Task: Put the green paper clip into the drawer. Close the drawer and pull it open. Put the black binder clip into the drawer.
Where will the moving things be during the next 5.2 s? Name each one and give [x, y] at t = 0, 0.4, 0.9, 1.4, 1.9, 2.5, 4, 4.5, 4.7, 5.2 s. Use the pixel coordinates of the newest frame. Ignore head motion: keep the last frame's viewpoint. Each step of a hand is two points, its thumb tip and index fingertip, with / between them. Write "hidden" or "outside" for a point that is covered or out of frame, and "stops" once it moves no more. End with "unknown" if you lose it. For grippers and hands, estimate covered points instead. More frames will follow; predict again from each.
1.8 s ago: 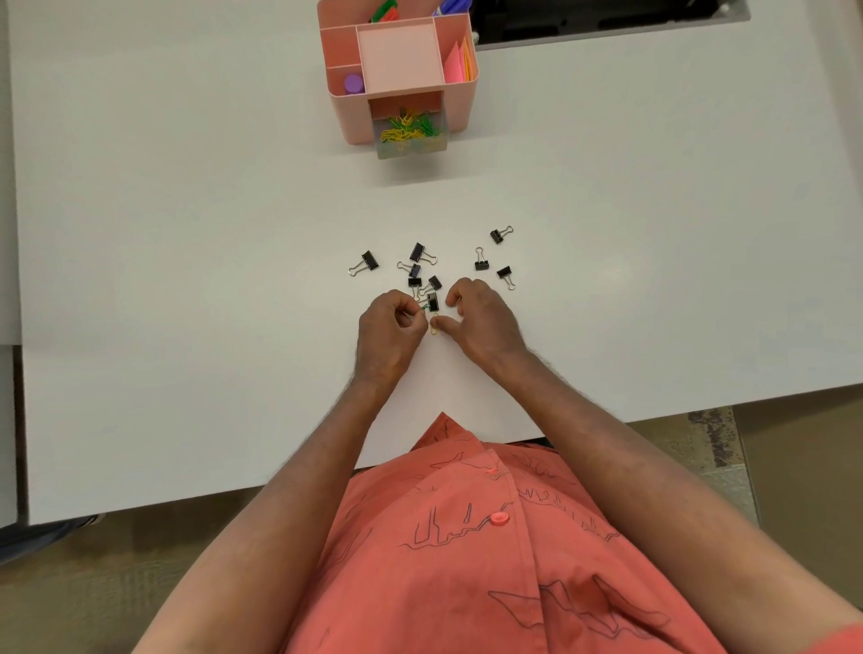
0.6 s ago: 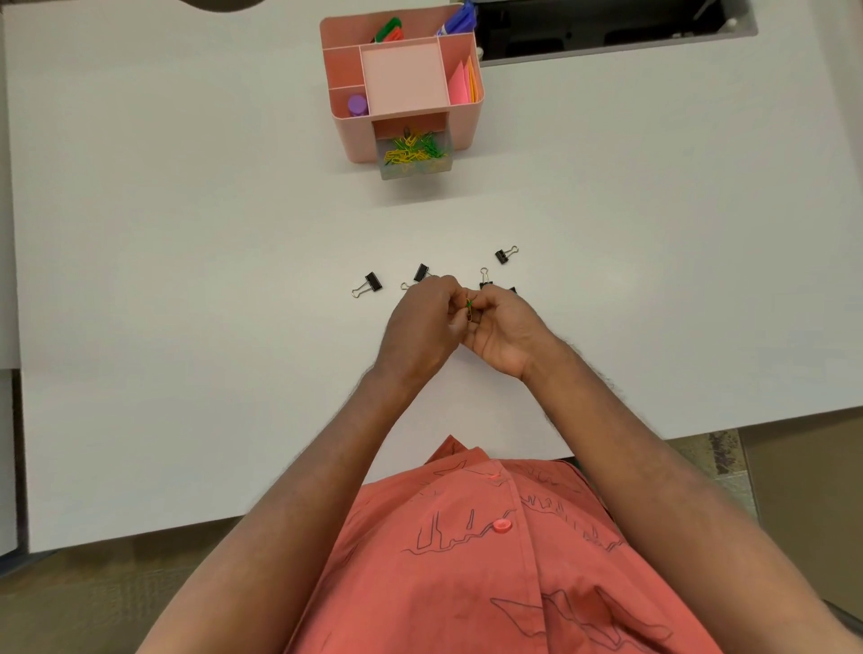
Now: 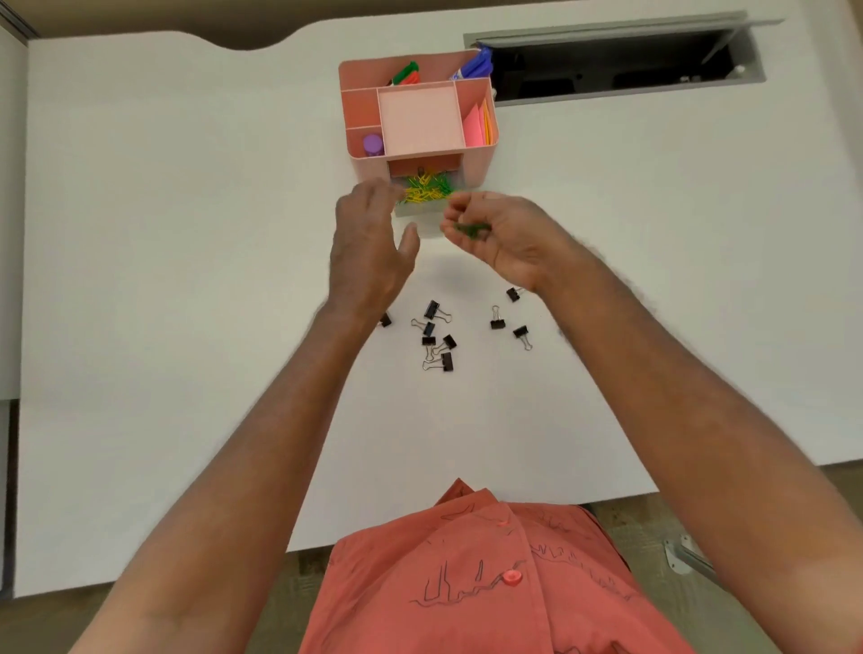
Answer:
green and yellow paper clips: [471, 229] [423, 189] hidden hidden hidden hidden hidden hidden hidden hidden
clear drawer of paper clips: [426, 193] [426, 193] [426, 193] [421, 174] [415, 168] [423, 165] stops
clear plastic drawer: hidden hidden hidden hidden [414, 181] [419, 183] [428, 202] stops
black binder clip: [386, 321] [386, 321] [386, 321] [386, 321] [386, 321] [386, 321] hidden [399, 344] [399, 345] [412, 359]
black binder clip: [426, 328] [426, 328] [426, 328] [426, 328] [426, 328] [426, 328] [426, 328] [426, 328] [426, 328] [427, 358]
black binder clip: [429, 342] [429, 342] [429, 342] [429, 342] [429, 342] [429, 342] [429, 342] [423, 342] [423, 347] [427, 377]
black binder clip: [445, 361] [445, 361] [445, 361] [445, 361] [445, 361] [445, 361] [445, 361] [433, 357] [436, 363] [435, 391]
black binder clip: [498, 322] [498, 322] [498, 322] [498, 322] [498, 322] [498, 322] hidden hidden [498, 345] [489, 340]
black binder clip: [514, 294] [514, 294] [514, 294] [514, 294] [514, 294] [514, 294] [514, 294] [500, 318] [503, 324] [509, 334]
left hand: [410, 226]/[399, 188] [400, 200]/[372, 144] [401, 197]/[367, 139] [394, 201]/[367, 139] [392, 202]/[366, 141] [390, 205]/[366, 143] [436, 369]/[417, 323] [427, 369]/[412, 332] [430, 378]/[416, 336] [408, 369]/[413, 361]
right hand: [459, 224]/[448, 204] [444, 183]/[424, 185] [438, 210]/[454, 147] [440, 168]/[450, 137] [437, 153]/[454, 132] [439, 226]/[437, 178] [486, 336]/[493, 301] [523, 361]/[498, 314] [525, 358]/[500, 328] [509, 344]/[497, 338]

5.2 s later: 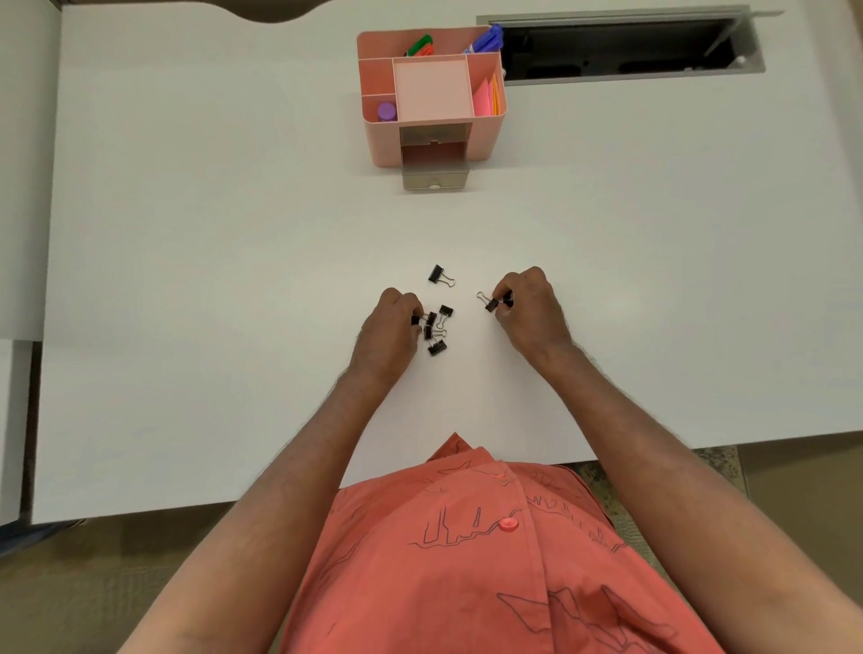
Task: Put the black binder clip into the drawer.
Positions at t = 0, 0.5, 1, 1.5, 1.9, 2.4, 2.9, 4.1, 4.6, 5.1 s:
black binder clip: [415, 321] hidden hidden hidden [396, 237] [439, 162] hidden hidden hidden hidden
black binder clip: [438, 275] [438, 275] [438, 275] [438, 275] [438, 275] hidden hidden [473, 312] [482, 261] [438, 158]
black binder clip: [430, 320] [430, 321] [430, 321] [430, 321] [430, 321] [430, 321] [430, 321] [428, 318] [421, 311] [397, 227]
black binder clip: [489, 303] [478, 320] [478, 320] [478, 320] hidden hidden hidden hidden hidden hidden
black binder clip: [508, 298] [497, 287] [449, 147] [434, 166] [429, 163] hidden hidden hidden hidden hidden
left hand: [411, 328]/[416, 320] [392, 335]/[411, 318] [379, 332]/[406, 315] [376, 323]/[400, 307] [386, 240]/[403, 229] [426, 155]/[443, 151] [430, 188]/[444, 182] [426, 323]/[431, 318] [425, 314]/[435, 307] [409, 233]/[408, 223]
right hand: [509, 308]/[497, 302] [505, 295]/[485, 295] [463, 159]/[441, 162] [456, 168]/[437, 166] [466, 308]/[438, 265] [466, 307]/[451, 285] [475, 294]/[461, 292] [476, 323]/[468, 310] [475, 258]/[464, 259] [443, 158]/[430, 164]

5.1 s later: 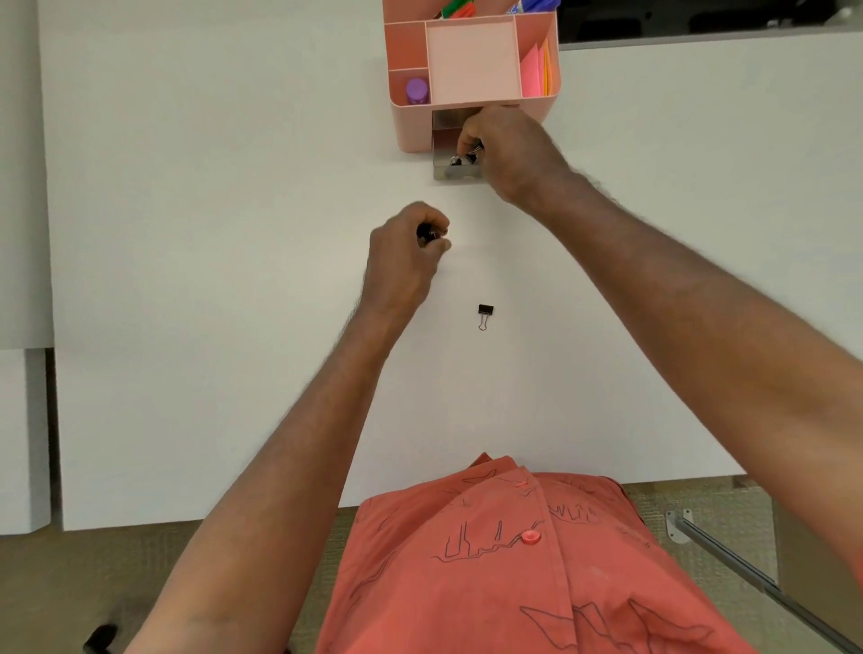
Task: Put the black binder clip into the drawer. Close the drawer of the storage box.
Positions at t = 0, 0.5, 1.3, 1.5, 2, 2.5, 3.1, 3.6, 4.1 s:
clear plastic drawer: [458, 162] [458, 162] [458, 162] [458, 162] [458, 162] [458, 162] [458, 162] [458, 162] [471, 137]
black binder clip: [427, 233] [457, 149] [469, 156] hidden hidden hidden hidden hidden hidden
black binder clip: [485, 313] [485, 313] [485, 313] [485, 313] [488, 323] [497, 172] [475, 154] hidden hidden
left hand: [442, 242]/[441, 230] [452, 163]/[468, 149] [451, 160]/[473, 147] [447, 172]/[463, 158] [439, 269]/[431, 233] [438, 269]/[430, 233] [438, 267]/[431, 233] [420, 97]/[392, 97] [428, 88]/[405, 80]
right hand: [483, 150]/[466, 156] [493, 151]/[477, 159] [517, 176]/[503, 167] [510, 234]/[493, 220] [500, 325]/[490, 322] [495, 173]/[489, 169] [497, 168]/[483, 156] [525, 169]/[479, 187] [534, 104]/[478, 141]

